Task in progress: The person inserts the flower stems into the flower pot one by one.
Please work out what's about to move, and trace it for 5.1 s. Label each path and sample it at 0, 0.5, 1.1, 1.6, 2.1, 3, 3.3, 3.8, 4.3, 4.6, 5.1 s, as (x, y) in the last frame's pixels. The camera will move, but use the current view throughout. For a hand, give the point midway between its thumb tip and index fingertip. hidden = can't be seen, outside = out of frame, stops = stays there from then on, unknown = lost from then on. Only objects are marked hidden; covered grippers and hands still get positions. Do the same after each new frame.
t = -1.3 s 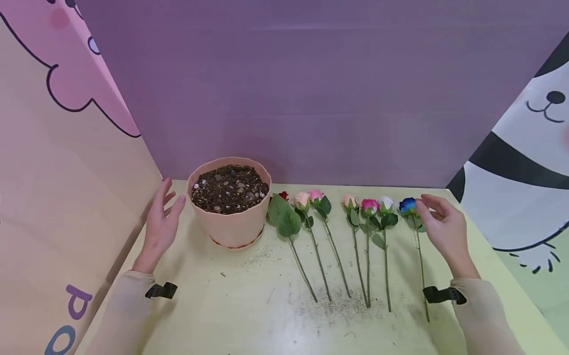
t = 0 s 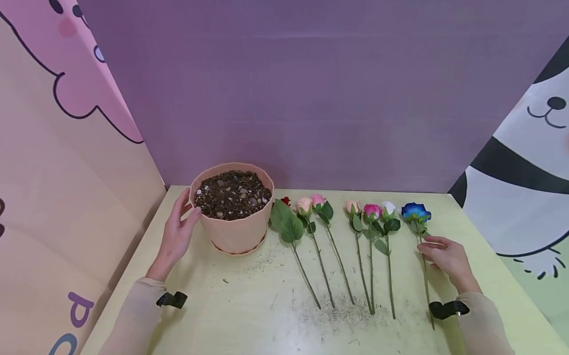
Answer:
blue rose: (422, 249) (422, 249) (423, 241) (422, 229) (417, 216) (405, 197) (400, 190) (386, 183) (373, 169) (368, 160) (361, 149)
right hand: (427, 239) (425, 241) (426, 232) (425, 220) (422, 208) (411, 190) (407, 184) (393, 176) (379, 165) (372, 158) (360, 150)

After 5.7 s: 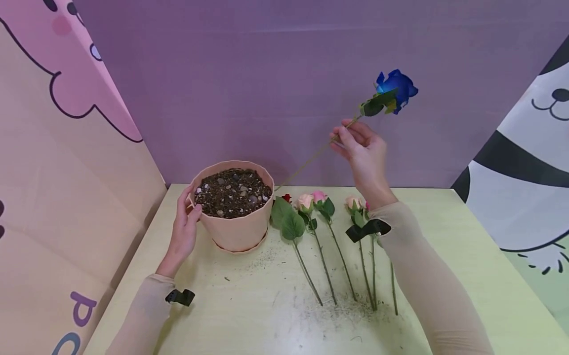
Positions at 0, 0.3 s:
blue rose: (348, 127) (333, 110)
right hand: (348, 128) (335, 114)

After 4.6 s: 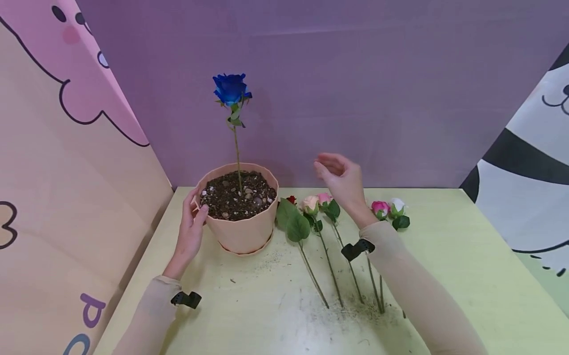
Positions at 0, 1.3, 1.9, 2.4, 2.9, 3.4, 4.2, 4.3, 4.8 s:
white rose: (397, 217) (397, 217) (397, 217) (396, 250) (399, 249) (404, 238) (395, 190) (393, 181) (367, 147)
right hand: (325, 161) (394, 198) (405, 228) (403, 232) (404, 234) (411, 222) (403, 185) (400, 178) (373, 149)

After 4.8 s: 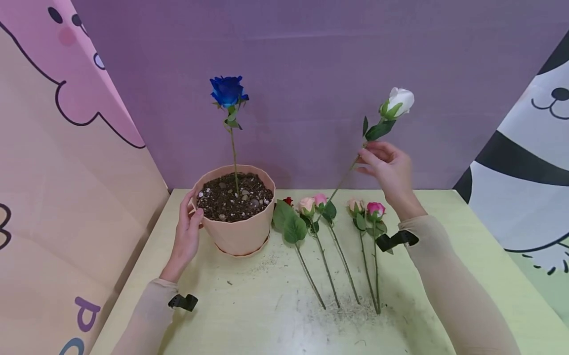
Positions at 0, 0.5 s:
white rose: (363, 149) (336, 125)
right hand: (369, 150) (343, 127)

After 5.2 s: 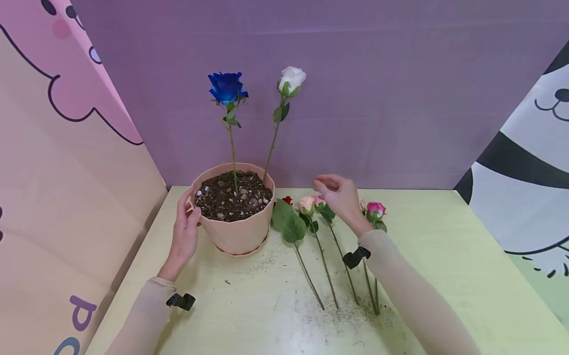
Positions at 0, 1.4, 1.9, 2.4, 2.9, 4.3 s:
hot pink rose: (375, 223) (375, 223) (381, 259) (381, 255) (384, 243) (374, 165)
right hand: (324, 181) (382, 233) (383, 242) (384, 240) (388, 227) (382, 164)

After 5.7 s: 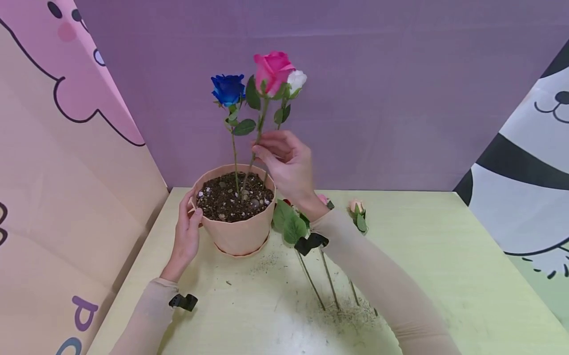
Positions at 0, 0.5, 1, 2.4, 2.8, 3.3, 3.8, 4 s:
hot pink rose: (260, 130) (214, 144) (204, 158) (183, 169) stops
right hand: (269, 146) (229, 157) (223, 173) (225, 181) (245, 174) (277, 177) (322, 186) (341, 193)

